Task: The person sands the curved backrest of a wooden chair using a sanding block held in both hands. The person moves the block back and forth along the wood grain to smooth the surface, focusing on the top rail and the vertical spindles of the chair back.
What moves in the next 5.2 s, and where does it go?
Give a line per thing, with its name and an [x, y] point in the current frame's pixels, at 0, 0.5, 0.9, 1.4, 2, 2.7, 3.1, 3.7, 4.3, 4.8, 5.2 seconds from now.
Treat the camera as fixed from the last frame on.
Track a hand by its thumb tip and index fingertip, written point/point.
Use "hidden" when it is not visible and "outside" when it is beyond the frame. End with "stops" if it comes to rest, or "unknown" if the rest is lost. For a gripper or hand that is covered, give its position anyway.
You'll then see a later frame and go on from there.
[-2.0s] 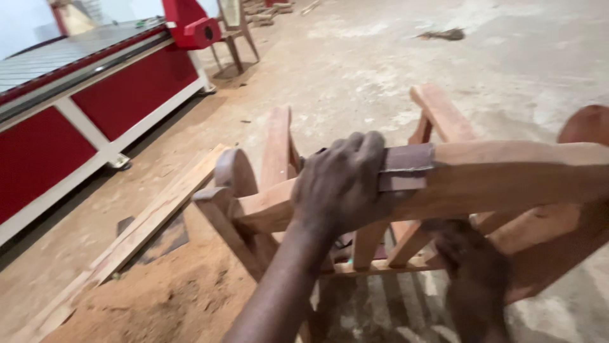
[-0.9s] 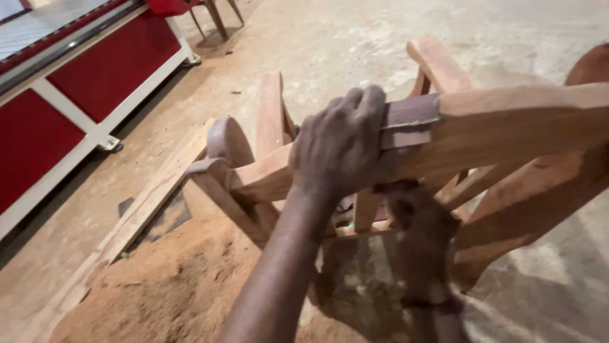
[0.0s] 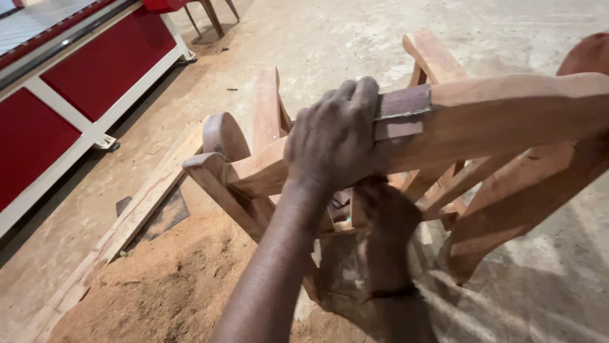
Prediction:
large folded maroon sandpaper: [399, 112] [398, 111] [401, 112] [403, 113] [402, 114] [405, 111] [396, 115] [397, 115] [296, 118] [301, 111] [302, 110]
small folded dark sandpaper: [370, 181] [396, 176] [398, 175] [373, 181] [400, 178] [400, 181] [369, 184] [367, 189] [310, 191] [316, 193] [328, 190]
left hand: [414, 125]/[366, 101] [412, 119]/[366, 106] [407, 117]/[366, 110] [408, 111]/[369, 109] [402, 119]/[366, 101] [412, 122]/[370, 110] [408, 121]/[366, 112] [410, 126]/[366, 111] [306, 123]/[301, 132] [307, 122]/[306, 135] [305, 118]/[303, 142]
right hand: [383, 186]/[377, 183] [390, 184]/[388, 178] [387, 192]/[384, 187] [385, 186]/[378, 181] [405, 188]/[397, 184] [403, 183]/[399, 179] [374, 194]/[371, 190] [361, 196]/[358, 191] [317, 194]/[312, 193] [312, 213]/[304, 202] [327, 209]/[325, 202]

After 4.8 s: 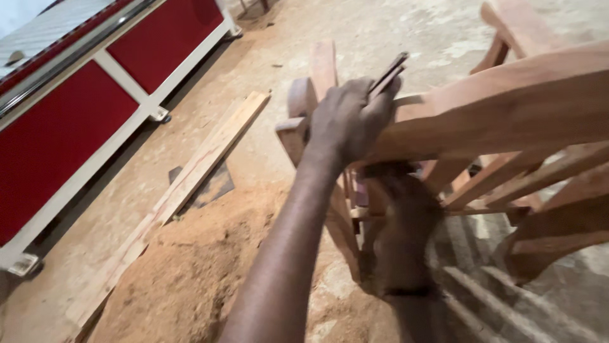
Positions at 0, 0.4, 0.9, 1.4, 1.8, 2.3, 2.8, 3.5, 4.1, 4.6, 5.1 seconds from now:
small folded dark sandpaper: [388, 169] [397, 168] [363, 170] [391, 168] [391, 170] [371, 171] [405, 165] [408, 167] [367, 176] [395, 171] [409, 193]
left hand: [394, 90]/[386, 106] [394, 84]/[383, 113] [402, 78]/[390, 107] [400, 81]/[387, 110] [398, 81]/[385, 108] [403, 81]/[390, 111] [399, 77]/[385, 103] stops
right hand: [382, 189]/[374, 177] [393, 187]/[391, 180] [368, 177]/[362, 166] [383, 180]/[379, 170] [398, 179]/[389, 175] [370, 175]/[370, 169] [400, 172]/[396, 171] [405, 169]/[400, 174] [370, 188]/[363, 181] [401, 180]/[391, 174] [411, 190]/[416, 205]

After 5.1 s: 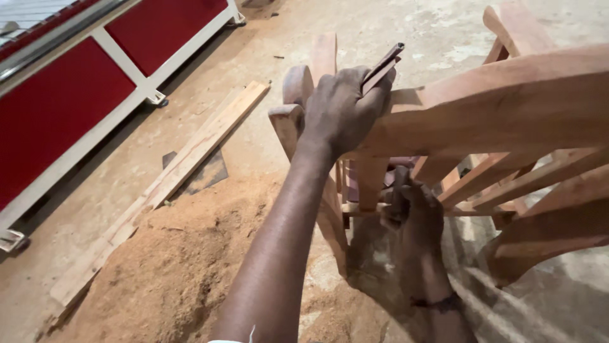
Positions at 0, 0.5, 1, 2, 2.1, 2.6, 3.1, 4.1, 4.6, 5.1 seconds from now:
small folded dark sandpaper: [401, 187] [348, 169] [353, 170] [346, 166] [346, 172] [346, 170] [348, 164] [341, 184] [342, 170] [340, 174]
left hand: [389, 72]/[377, 100] [392, 70]/[379, 98] [395, 71]/[385, 92] [393, 76]/[380, 102] [392, 71]/[377, 99] [387, 77]/[376, 103] [394, 76]/[382, 96] [396, 70]/[389, 90] [388, 81]/[381, 97] [390, 77]/[381, 95]
right hand: [402, 184]/[406, 199] [357, 168]/[351, 165] [361, 177]/[354, 157] [360, 164]/[359, 168] [350, 172]/[350, 170] [350, 169]/[341, 160] [343, 152]/[343, 157] [329, 189]/[333, 171] [345, 157]/[340, 161] [339, 165]/[337, 166]

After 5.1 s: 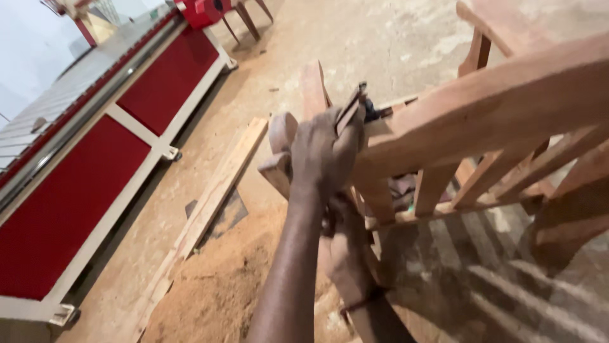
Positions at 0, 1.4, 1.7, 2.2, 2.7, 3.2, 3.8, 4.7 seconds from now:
small folded dark sandpaper: [337, 203] [338, 202] [337, 204] [342, 242] [345, 257] [355, 246] [347, 196] [339, 201]
left hand: [356, 113]/[354, 127] [352, 115]/[347, 135] [352, 114]/[345, 134] [349, 111]/[342, 134] [349, 108]/[343, 134] [345, 112]/[349, 135] [356, 110]/[353, 126] [355, 112]/[353, 123]
right hand: [333, 195]/[332, 197] [337, 208]/[331, 196] [343, 211]/[332, 201] [338, 254]/[339, 227] [339, 281]/[346, 243] [347, 258]/[345, 244] [349, 191]/[337, 187] [335, 209]/[334, 207]

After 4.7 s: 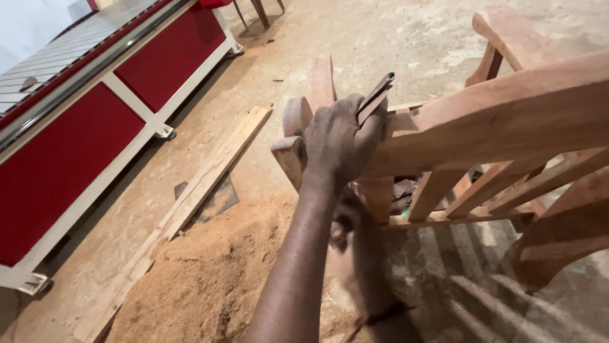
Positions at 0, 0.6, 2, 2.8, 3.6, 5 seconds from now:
left hand: [377, 106]/[371, 118] [379, 105]/[373, 126] [382, 111]/[377, 123] [384, 126]/[376, 123] [384, 115]/[372, 118] [378, 108]/[369, 121]
right hand: [340, 203]/[340, 201] [350, 205]/[350, 194] [345, 193]/[345, 185] [355, 199]/[366, 193] [349, 193]/[354, 190] [351, 202]/[338, 194]

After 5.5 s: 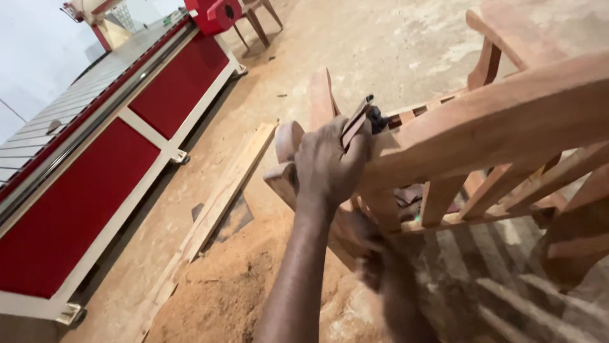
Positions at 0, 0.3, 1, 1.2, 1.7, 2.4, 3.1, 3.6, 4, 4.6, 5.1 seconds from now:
large folded maroon sandpaper: [356, 121] [349, 131] [352, 118] [353, 119] [354, 115] [350, 120] [340, 120] [342, 122] stops
small folded dark sandpaper: [360, 226] [402, 199] [402, 194] [405, 192] [409, 188] [415, 190] [444, 218] [441, 220] [445, 220] [434, 203] [482, 185]
left hand: [357, 123]/[357, 142] [352, 139]/[352, 147] [356, 126]/[354, 137] [358, 131]/[357, 141] [359, 124]/[353, 134] [354, 131]/[352, 144] [346, 124]/[342, 134] [349, 128]/[346, 137] [348, 126]/[346, 136] [350, 126]/[348, 135] [346, 130]/[347, 141]
right hand: [370, 240]/[364, 228] [400, 205]/[402, 192] [398, 204]/[399, 169] [396, 188]/[396, 176] [391, 203]/[388, 188] [421, 196]/[417, 182] [462, 226]/[447, 205] [445, 229]/[408, 189] [449, 228]/[409, 190] [454, 215]/[438, 196] [484, 185]/[480, 166]

